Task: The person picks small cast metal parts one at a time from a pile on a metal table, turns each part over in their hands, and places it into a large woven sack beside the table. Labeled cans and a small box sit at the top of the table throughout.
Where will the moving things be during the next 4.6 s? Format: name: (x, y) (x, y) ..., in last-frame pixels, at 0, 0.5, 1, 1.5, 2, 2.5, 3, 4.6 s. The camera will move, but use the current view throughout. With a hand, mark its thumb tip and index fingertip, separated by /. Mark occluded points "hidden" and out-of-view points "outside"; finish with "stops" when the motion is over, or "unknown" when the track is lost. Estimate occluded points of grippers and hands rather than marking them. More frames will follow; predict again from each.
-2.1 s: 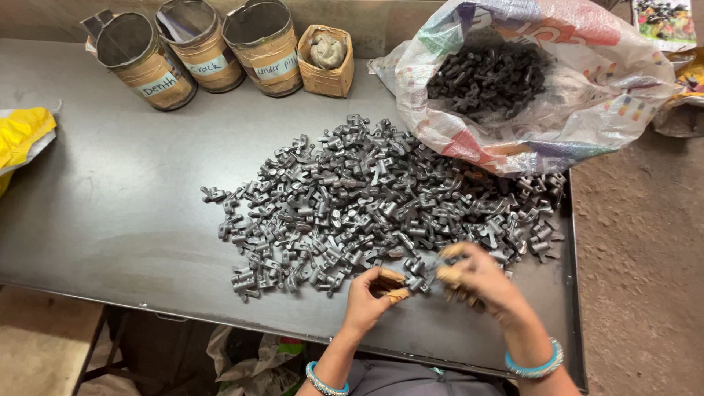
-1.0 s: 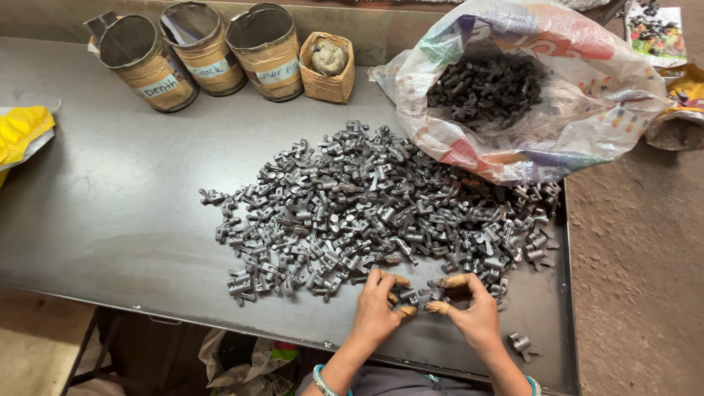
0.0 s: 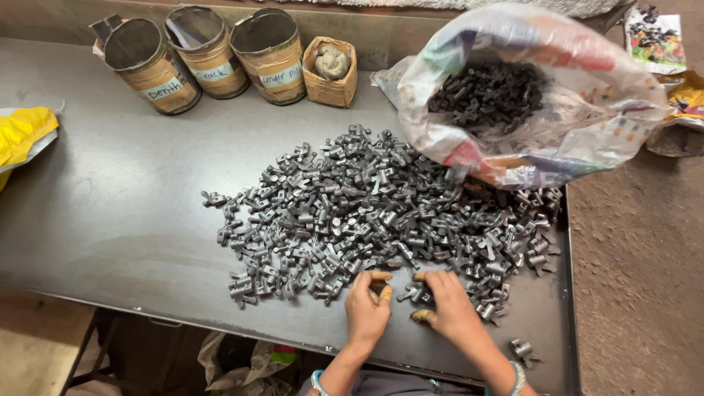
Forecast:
small cast metal part: (417, 294) (425, 290) (467, 224) hidden hidden hidden hidden hidden
small cast metal part: hidden hidden hidden hidden hidden (396, 259) (410, 279) hidden
left hand: (387, 291)/(385, 278) (411, 297)/(412, 279) (400, 298)/(402, 280) (405, 292)/(402, 267) (414, 295)/(413, 283) (386, 271)/(381, 260) (388, 283)/(388, 277) (363, 243)/(357, 223)
right hand: (416, 314)/(420, 279) (434, 297)/(433, 287) (475, 268)/(474, 229) (433, 290)/(441, 279) (433, 293)/(432, 286) (403, 268)/(405, 251) (419, 306)/(417, 283) (552, 269)/(566, 232)

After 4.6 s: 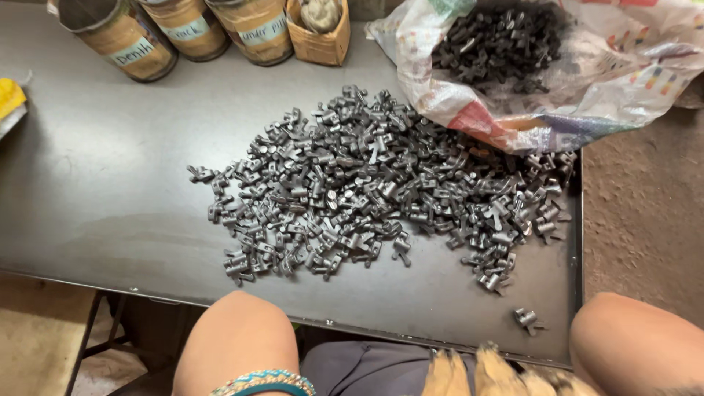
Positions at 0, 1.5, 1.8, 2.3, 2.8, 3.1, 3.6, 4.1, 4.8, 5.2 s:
small cast metal part: (401, 251) (401, 251) (401, 251) (399, 250) (419, 273) (425, 268) (431, 263) hidden hidden hidden
small cast metal part: hidden hidden hidden hidden hidden hidden hidden (416, 217) (430, 252) (435, 264)
left hand: (359, 224)/(351, 204) (283, 191)/(275, 156) (288, 224)/(280, 194) (345, 273)/(326, 234) (363, 279)/(344, 239) (389, 275)/(374, 248) (421, 261)/(420, 250) (404, 250)/(400, 234) (417, 261)/(414, 247) (418, 265)/(417, 253)
right hand: (565, 242)/(584, 202) (574, 288)/(597, 248) (533, 285)/(553, 249) (424, 265)/(401, 248) (423, 283)/(427, 256) (428, 275)/(438, 256) (442, 255)/(431, 256) (415, 221)/(426, 197) (448, 251)/(442, 239) (450, 263)/(445, 249)

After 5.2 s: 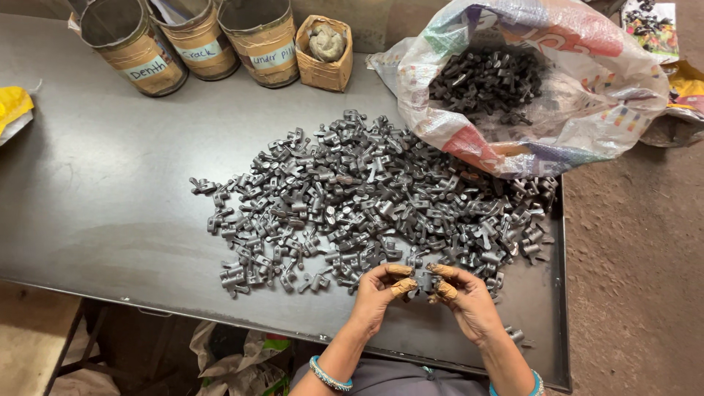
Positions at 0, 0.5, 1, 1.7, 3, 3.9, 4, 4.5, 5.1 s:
small cast metal part: (426, 283) (412, 290) hidden hidden hidden hidden hidden hidden hidden
small cast metal part: hidden hidden (416, 257) (435, 276) hidden hidden hidden hidden hidden
small cast metal part: hidden hidden (373, 272) (406, 276) hidden hidden hidden hidden hidden
small cast metal part: hidden hidden hidden hidden (425, 283) (469, 126) hidden hidden hidden
small cast metal part: hidden hidden hidden hidden (395, 279) (398, 281) (400, 278) (412, 271) (416, 283)
left hand: (410, 284)/(409, 271) (404, 276)/(402, 276) (373, 294)/(362, 252) (406, 294)/(400, 265) (397, 294)/(394, 268) (399, 290)/(393, 273) (393, 285)/(389, 268) (395, 285)/(393, 257) (397, 285)/(388, 269)
right hand: (441, 283)/(435, 268) (426, 280)/(423, 285) (404, 262)/(429, 243) (450, 271)/(439, 261) (428, 295)/(432, 272) (446, 252)/(451, 230) (427, 271)/(419, 246) (427, 273)/(424, 259) (432, 273)/(434, 261)

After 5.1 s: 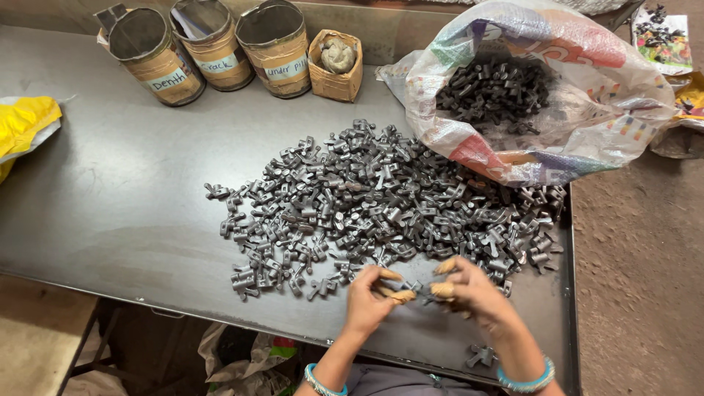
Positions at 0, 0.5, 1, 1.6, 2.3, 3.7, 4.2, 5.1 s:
small cast metal part: hidden (412, 293) (433, 284) hidden hidden hidden hidden hidden
small cast metal part: hidden (381, 269) (393, 283) (380, 283) (439, 283) hidden hidden hidden
small cast metal part: hidden hidden hidden hidden (398, 277) (436, 274) hidden hidden
small cast metal part: hidden hidden hidden hidden hidden (406, 276) (427, 282) (424, 275)
left hand: (404, 293)/(396, 276) (386, 290)/(380, 260) (396, 298)/(392, 272) (388, 301)/(377, 270) (400, 293)/(393, 266) (400, 290)/(398, 268) (407, 274)/(411, 264) (409, 279)/(411, 263)
right hand: (439, 281)/(441, 269) (410, 299)/(413, 278) (445, 273)/(436, 273) (404, 272)/(394, 246) (441, 283)/(444, 271) (447, 276)/(443, 267) (445, 278)/(437, 274) (430, 288)/(430, 274)

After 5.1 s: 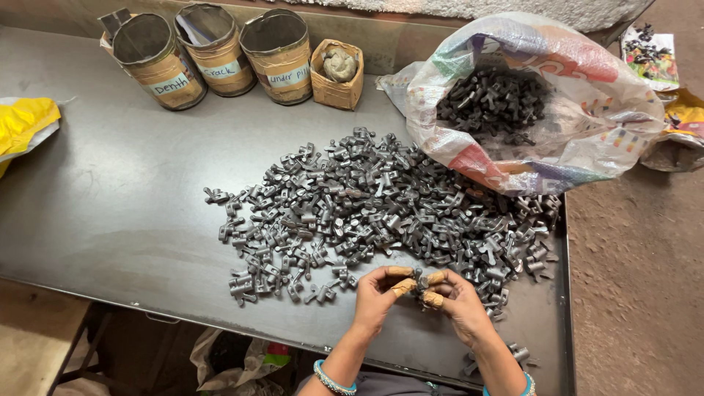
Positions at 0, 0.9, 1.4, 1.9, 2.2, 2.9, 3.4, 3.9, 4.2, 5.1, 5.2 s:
small cast metal part: hidden (375, 271) (425, 278) (421, 281) (428, 278) hidden hidden hidden hidden hidden hidden
small cast metal part: hidden hidden hidden hidden (400, 291) (433, 291) (444, 290) hidden hidden hidden hidden
small cast metal part: hidden hidden (407, 312) (407, 312) (407, 312) (408, 305) (410, 290) (419, 288) (420, 283) (468, 211) (488, 154)
left hand: (406, 287)/(408, 270) (385, 293)/(370, 258) (412, 289)/(404, 264) (409, 287)/(407, 278) (409, 297)/(398, 280) (409, 323)/(407, 280) (401, 304)/(401, 274) (397, 307)/(396, 276) (390, 304)/(392, 274) (380, 266)/(375, 247) (374, 264)/(372, 240)
right hand: (427, 295)/(427, 281) (392, 251)/(390, 231) (445, 274)/(448, 259) (439, 283)/(430, 277) (450, 261)/(454, 253) (439, 302)/(446, 290) (453, 292)/(451, 282) (409, 298)/(426, 267) (424, 293)/(434, 274) (461, 252)/(469, 227) (441, 258)/(450, 230)

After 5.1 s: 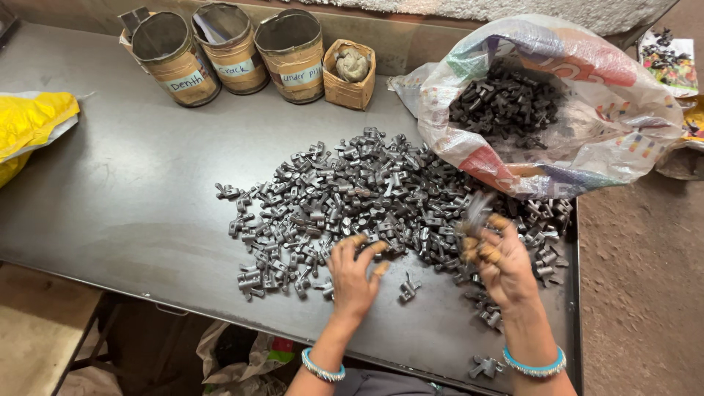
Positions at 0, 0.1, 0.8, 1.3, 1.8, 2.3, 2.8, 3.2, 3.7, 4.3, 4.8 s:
small cast metal part: (476, 213) (499, 157) hidden hidden hidden hidden hidden hidden hidden hidden hidden
small cast metal part: (408, 289) (408, 289) (422, 290) (435, 290) hidden hidden hidden hidden hidden hidden hidden
small cast metal part: hidden hidden hidden hidden hidden (419, 284) (432, 289) (432, 278) (479, 187) hidden hidden
small cast metal part: hidden hidden hidden hidden hidden (405, 307) (405, 307) (405, 307) (405, 307) (416, 301) (437, 285)
left hand: (387, 266)/(382, 247) (380, 264)/(379, 239) (384, 277)/(381, 249) (420, 288)/(421, 269) (370, 290)/(363, 247) (383, 308)/(376, 267) (417, 285)/(421, 264) (415, 273)/(418, 264) (382, 263)/(380, 253) (385, 303)/(374, 266) (421, 287)/(422, 268)
right hand: (469, 254)/(477, 230) (448, 260)/(458, 232) (430, 300)/(438, 282) (448, 295)/(437, 286) (434, 269)/(429, 238) (423, 301)/(425, 280) (445, 287)/(435, 276) (452, 275)/(437, 267) (482, 222)/(478, 215) (420, 312)/(431, 298) (450, 281)/(442, 276)

